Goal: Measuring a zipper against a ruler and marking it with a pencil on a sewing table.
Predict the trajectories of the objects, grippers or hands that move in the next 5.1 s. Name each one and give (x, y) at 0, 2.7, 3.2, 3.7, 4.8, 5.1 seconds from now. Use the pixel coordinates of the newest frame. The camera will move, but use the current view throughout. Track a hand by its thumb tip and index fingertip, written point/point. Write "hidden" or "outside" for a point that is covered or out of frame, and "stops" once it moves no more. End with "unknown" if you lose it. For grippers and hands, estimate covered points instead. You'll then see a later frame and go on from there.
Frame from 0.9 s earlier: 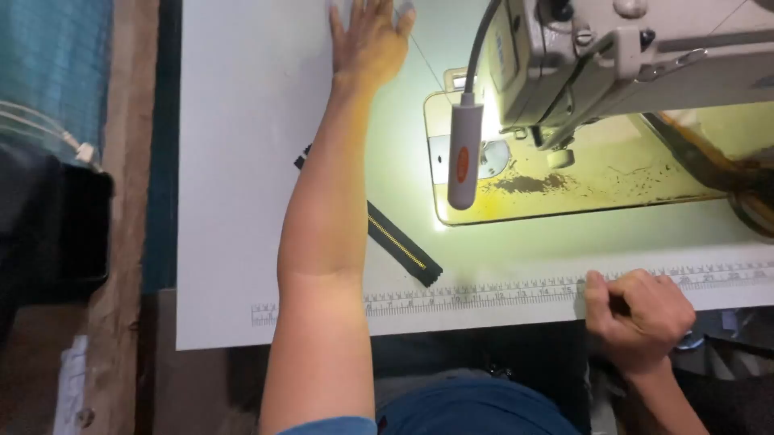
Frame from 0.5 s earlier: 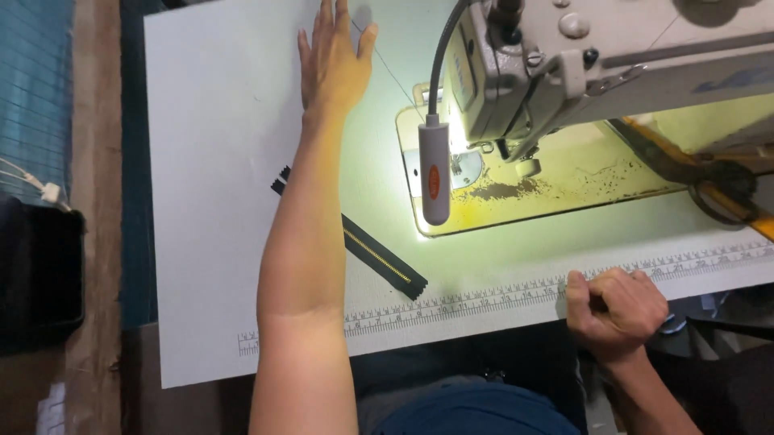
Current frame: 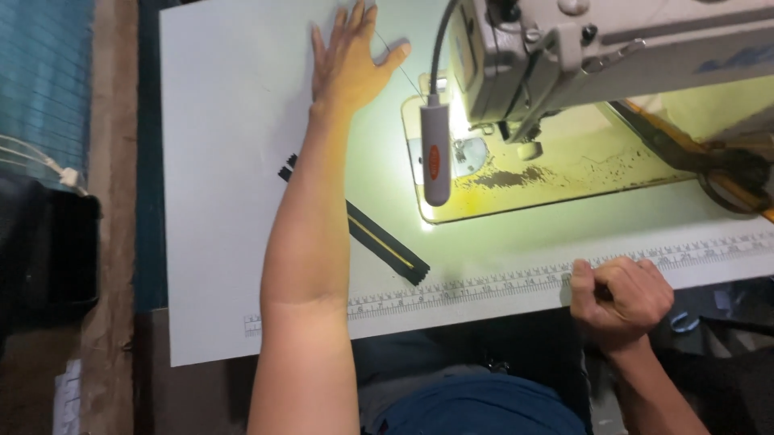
right hand: (587, 261)/(593, 298) (602, 247)/(623, 289) (605, 244)/(621, 286) (579, 277)/(611, 273) (553, 249)/(575, 252) (556, 248)/(575, 252)

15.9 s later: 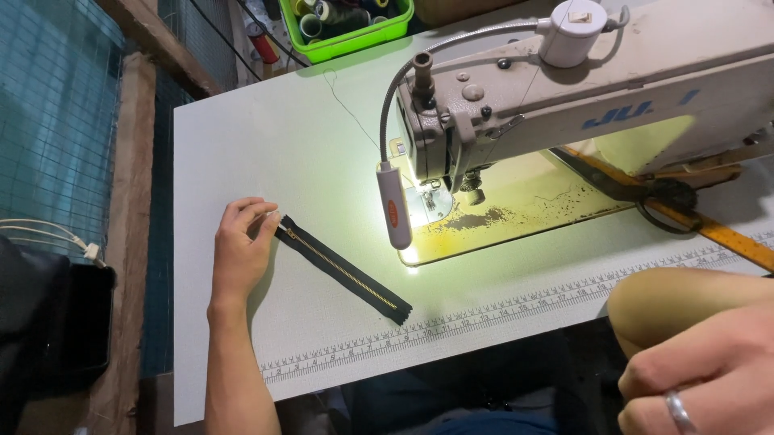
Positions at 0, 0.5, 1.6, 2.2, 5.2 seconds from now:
right hand: (624, 389)/(690, 394) (641, 429)/(681, 417) (572, 434)/(564, 369) outside/(571, 392) unknown

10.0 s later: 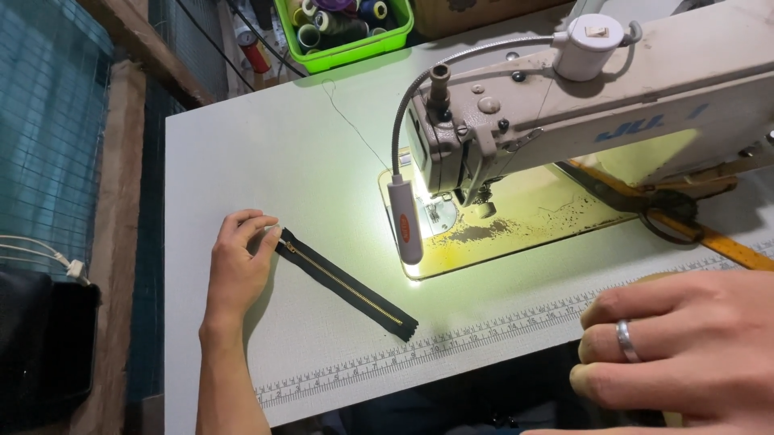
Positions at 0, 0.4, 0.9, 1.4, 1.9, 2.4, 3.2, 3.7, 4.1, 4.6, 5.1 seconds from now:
right hand: (603, 429)/(542, 412) (592, 434)/(561, 400) outside/(486, 423) (492, 330)/(482, 295) (500, 311)/(501, 265) (540, 284)/(559, 250) (513, 303)/(514, 303) (497, 311)/(501, 301) (505, 315)/(501, 282) (584, 216)/outside (529, 51)/outside

